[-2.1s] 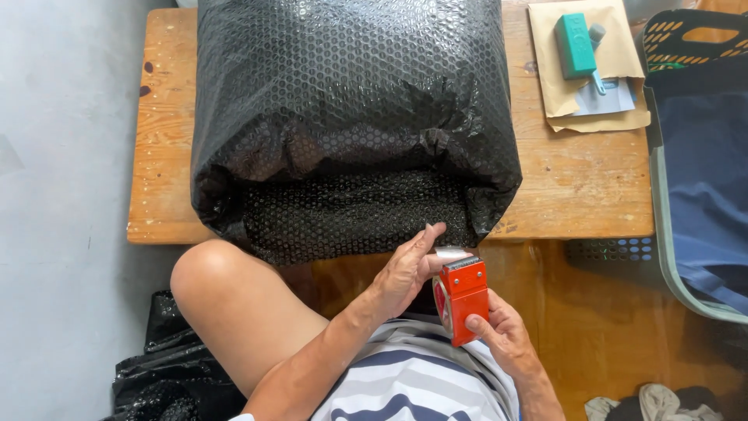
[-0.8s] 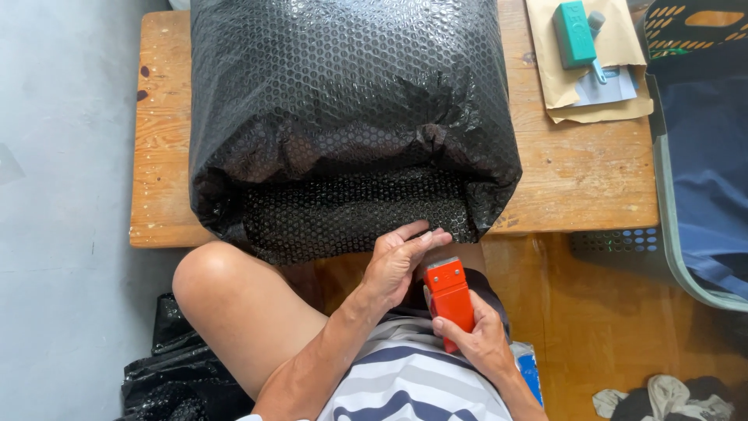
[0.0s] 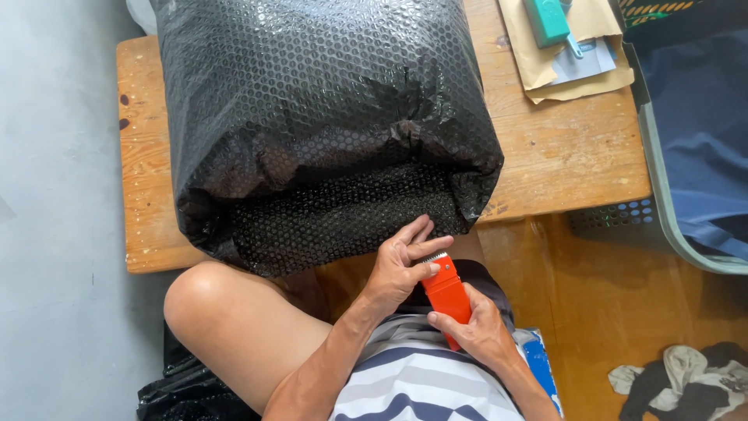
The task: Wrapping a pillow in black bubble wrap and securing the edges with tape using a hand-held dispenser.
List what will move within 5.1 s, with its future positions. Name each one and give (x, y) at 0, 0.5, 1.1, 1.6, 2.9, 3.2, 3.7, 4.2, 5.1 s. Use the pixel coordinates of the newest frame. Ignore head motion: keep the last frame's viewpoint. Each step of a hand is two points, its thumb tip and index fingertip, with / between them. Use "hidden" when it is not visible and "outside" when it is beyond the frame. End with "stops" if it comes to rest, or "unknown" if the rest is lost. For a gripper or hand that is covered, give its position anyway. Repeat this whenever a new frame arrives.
red tape dispenser: (446, 295) (446, 293) (448, 298) (457, 309) (540, 132) (549, 143) stops
piece of clear tape: hidden hidden hidden hidden hidden hidden (456, 260) (471, 261) (574, 235)
left hand: (439, 264)/(428, 217) (424, 239)/(435, 226) (442, 264)/(428, 216) (447, 269)/(449, 234) (358, 231)/(419, 198) (370, 241)/(422, 200) (406, 275)/(434, 207) (459, 323)/(450, 224) (463, 295)/(446, 211)
right hand: (431, 315)/(448, 310) (434, 313)/(446, 307) (432, 316)/(442, 309) (438, 318)/(444, 309) (518, 142)/(565, 119) (472, 225)/(463, 220) (464, 244)/(462, 244) (470, 257)/(475, 260) (582, 221)/(583, 229)

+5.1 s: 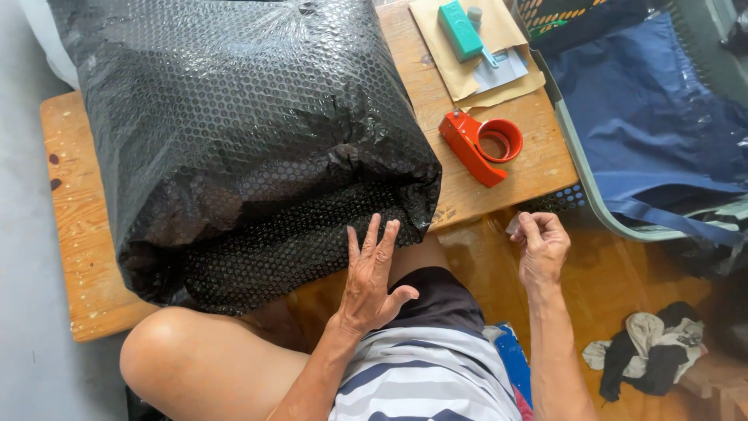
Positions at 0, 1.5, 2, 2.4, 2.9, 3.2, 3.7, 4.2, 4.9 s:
red tape dispenser: (479, 146) (479, 146) (479, 146) (479, 146) (479, 146) (479, 146) (478, 153) (443, 281) (416, 301)
piece of clear tape: (514, 227) (521, 214) (512, 210) stops
left hand: (420, 301)/(393, 223) (416, 285)/(390, 226) (412, 284)/(389, 226) (413, 279)/(391, 230) (429, 275)/(411, 239) (415, 269)/(404, 246) (406, 262)/(405, 243) (353, 255)/(385, 231) (384, 253)/(377, 236)
right hand: (524, 212)/(526, 219) (519, 207)/(519, 204) (479, 259)/(481, 252) (523, 239)/(509, 245) (450, 261)/(432, 267) (445, 238)/(439, 223) (461, 176)/(488, 165) (448, 296)/(438, 270) (416, 314)/(413, 301)

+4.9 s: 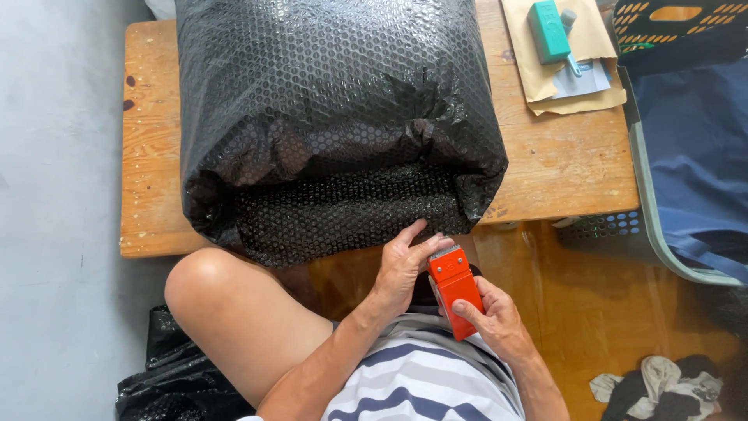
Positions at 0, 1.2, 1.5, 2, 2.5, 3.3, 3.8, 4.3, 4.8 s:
red tape dispenser: (455, 290) (452, 301) (454, 302) (453, 301) (455, 296) (453, 302) (455, 301) (457, 315) (568, 191)
left hand: (438, 235)/(425, 219) (384, 219)/(446, 229) (383, 220)/(443, 224) (394, 219)/(436, 215) (444, 247)/(422, 205) (451, 261)/(424, 205) (452, 261)/(430, 206) (447, 269)/(461, 219) (447, 268)/(450, 205)
right hand: (454, 302)/(449, 289) (453, 307)/(443, 300) (457, 306)/(445, 294) (453, 305)/(446, 300) (455, 299)/(449, 302) (453, 302)/(445, 304) (452, 300)/(443, 302) (461, 298)/(444, 301) (543, 203)/(568, 212)

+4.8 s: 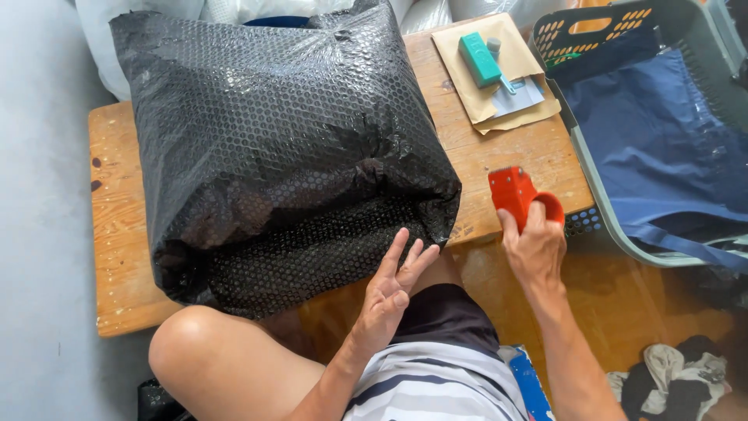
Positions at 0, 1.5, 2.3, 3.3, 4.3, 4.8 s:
red tape dispenser: (521, 199) (513, 159) (513, 159) (513, 159) (508, 159) (457, 288)
piece of clear tape: hidden (433, 266) (587, 239) (553, 224) hidden hidden
left hand: (403, 295)/(404, 233) (433, 333)/(408, 234) (441, 304)/(409, 234) (435, 294)/(411, 237) (411, 268)/(400, 237) (373, 252)/(421, 250)
right hand: (501, 213)/(526, 218) (449, 267)/(459, 260) (597, 234)/(604, 245) (564, 214)/(581, 229) (488, 180)/(511, 175) (472, 297)/(457, 281)

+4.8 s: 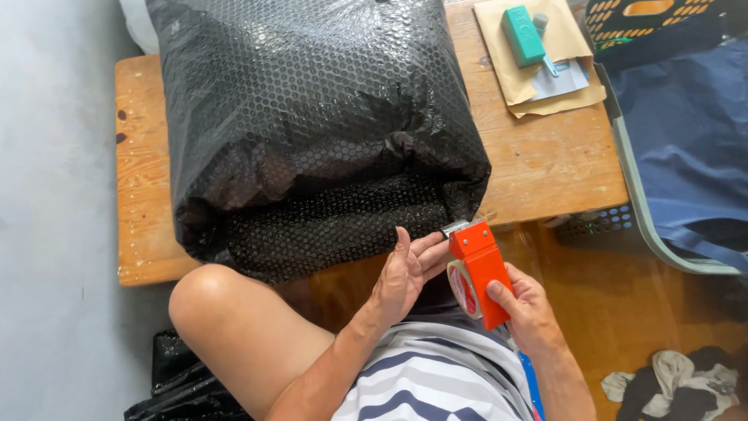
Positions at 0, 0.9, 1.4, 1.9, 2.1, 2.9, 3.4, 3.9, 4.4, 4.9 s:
red tape dispenser: (478, 274) (439, 300) (437, 308) (444, 303) (443, 304) (442, 307) (445, 306) (448, 312) (459, 300) (552, 163)
left hand: (397, 230)/(443, 233) (412, 239)/(409, 227) (408, 237)/(404, 227) (428, 258)/(402, 210) (427, 257)/(401, 210) (410, 244)/(398, 208) (435, 267)/(410, 210) (441, 270)/(422, 216) (446, 292)/(469, 291) (410, 267)/(421, 207)
right hand: (492, 284)/(477, 267) (437, 315)/(432, 302) (439, 323)/(430, 315) (444, 312)/(433, 303) (442, 312)/(432, 305) (443, 315)/(426, 304) (443, 311)/(435, 308) (446, 309)/(433, 299) (459, 295)/(451, 305) (523, 181)/(546, 185)

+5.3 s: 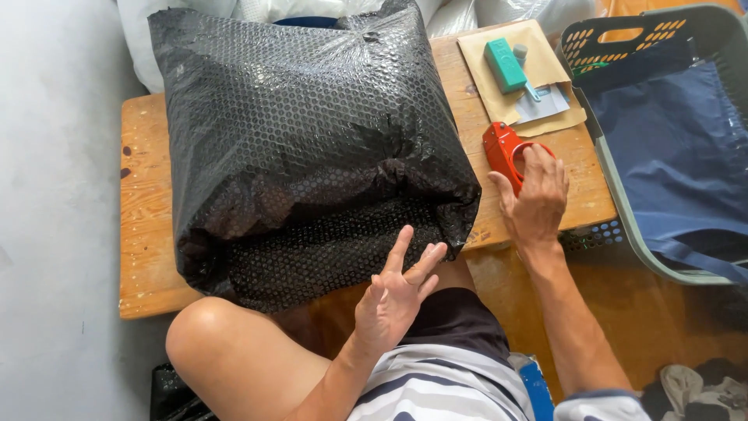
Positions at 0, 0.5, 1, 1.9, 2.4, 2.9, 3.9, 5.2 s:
piece of clear tape: hidden (447, 270) (455, 280) (463, 283) (512, 270) (520, 251) (518, 261) (517, 244)
left hand: (375, 275)/(409, 228) (435, 312)/(454, 265) (447, 320)/(438, 247) (469, 352)/(448, 258) (465, 330)/(442, 247) (460, 313)/(436, 246) (420, 271)/(399, 233) (421, 272)/(400, 236)
right hand: (490, 172)/(527, 148) (451, 269)/(452, 257) (460, 279)/(465, 269) (468, 285)/(476, 278) (525, 261)/(551, 251) (530, 235)/(559, 238) (513, 266)/(536, 268) (513, 238)/(540, 239)

